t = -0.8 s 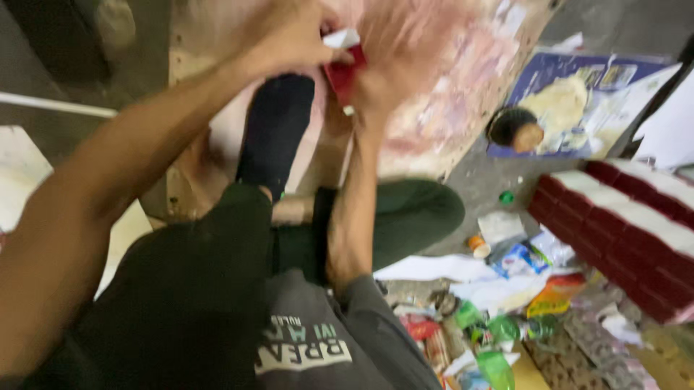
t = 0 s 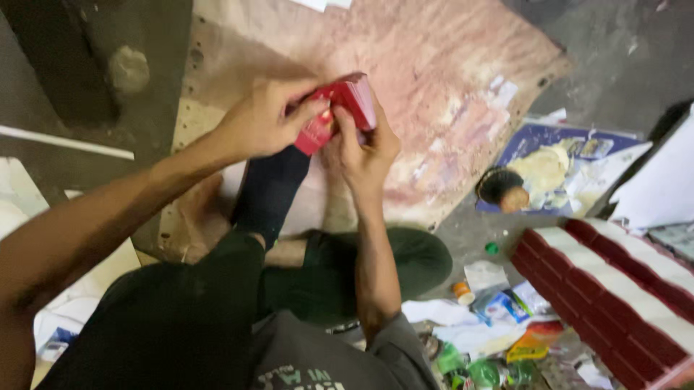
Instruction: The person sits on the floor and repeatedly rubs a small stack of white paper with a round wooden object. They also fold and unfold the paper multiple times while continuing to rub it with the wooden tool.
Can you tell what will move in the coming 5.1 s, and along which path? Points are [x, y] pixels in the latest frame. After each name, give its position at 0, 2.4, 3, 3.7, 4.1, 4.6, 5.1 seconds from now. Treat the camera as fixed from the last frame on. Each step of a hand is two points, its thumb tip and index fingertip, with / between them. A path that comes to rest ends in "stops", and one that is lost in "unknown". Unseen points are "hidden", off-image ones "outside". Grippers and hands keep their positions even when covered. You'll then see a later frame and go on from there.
stack of red and white paper cutouts: [338, 108] outside [360, 133] [350, 138] [356, 119] [337, 123] [338, 128]
right hand: [350, 117]/[367, 93] [329, 4]/outside [356, 140]/[422, 127] [351, 123]/[380, 109] [343, 128]/[367, 115] [350, 150]/[348, 145] [356, 148]/[352, 144]

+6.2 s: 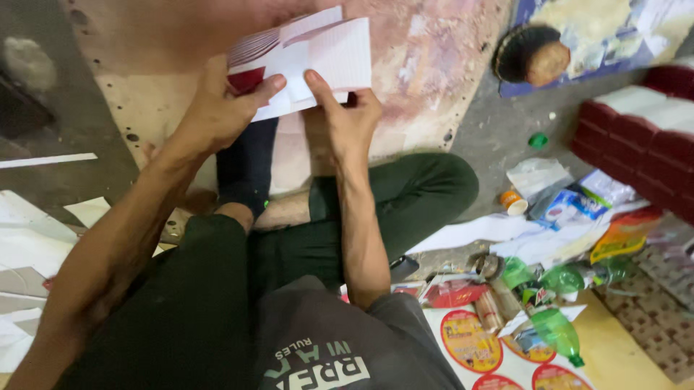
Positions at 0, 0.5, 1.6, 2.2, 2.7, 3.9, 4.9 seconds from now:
stack of red and white paper cutouts: [304, 65] [356, 71] [354, 67] [344, 57] [359, 67] [340, 61] [340, 61]
round wooden brush with dark bristles: [532, 56] [532, 56] [532, 56] [532, 56] [532, 56] [597, 69] [388, 95]
left hand: [290, 79]/[273, 70] [329, 82]/[325, 59] [313, 107]/[347, 77] [307, 110]/[328, 90] [330, 99]/[334, 85] [338, 97]/[333, 73] [334, 100]/[333, 19]
right hand: [306, 69]/[315, 62] [343, 76]/[405, 68] [353, 64]/[405, 44] [340, 69]/[404, 18] [362, 74]/[419, 44] [628, 57]/[659, 49] [369, 95]/[403, 65]

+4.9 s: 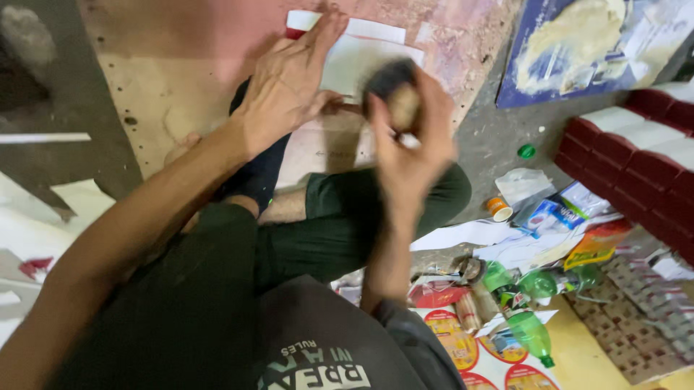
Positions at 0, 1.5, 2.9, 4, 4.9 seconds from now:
round wooden brush with dark bristles: [395, 97] [429, 111] [403, 76] [425, 91] [471, 54]
left hand: [337, 97]/[345, 18] [327, 92]/[358, 63] [330, 87]/[358, 75] [322, 96]/[352, 75] [346, 72]/[342, 54]
right hand: [375, 95]/[410, 69] [414, 99]/[442, 80] [386, 74]/[420, 55] [408, 82]/[458, 78] [417, 81]/[445, 58]

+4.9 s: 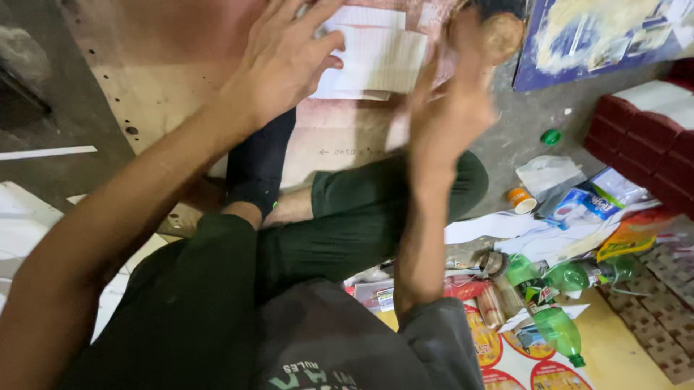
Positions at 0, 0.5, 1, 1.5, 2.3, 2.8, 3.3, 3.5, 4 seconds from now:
stack of red and white paper cutouts: [352, 52] [361, 61] [368, 66] [286, 106] [299, 83] [263, 55] [277, 67] [286, 78] [272, 67]
left hand: [348, 61]/[342, 42] [349, 64]/[369, 32] [349, 66]/[361, 30] [276, 120]/[277, 73] [258, 101]/[260, 57] [244, 82]/[231, 21] [264, 86]/[253, 38] [265, 95]/[262, 70] [261, 82]/[249, 29]
right hand: [428, 64]/[458, 37] [341, 116]/[372, 69] [336, 130]/[375, 108] [314, 129]/[320, 104] [305, 106]/[314, 93] [320, 97]/[325, 79] [330, 44]/[319, 32] [336, 104]/[335, 81] [329, 95]/[318, 78]

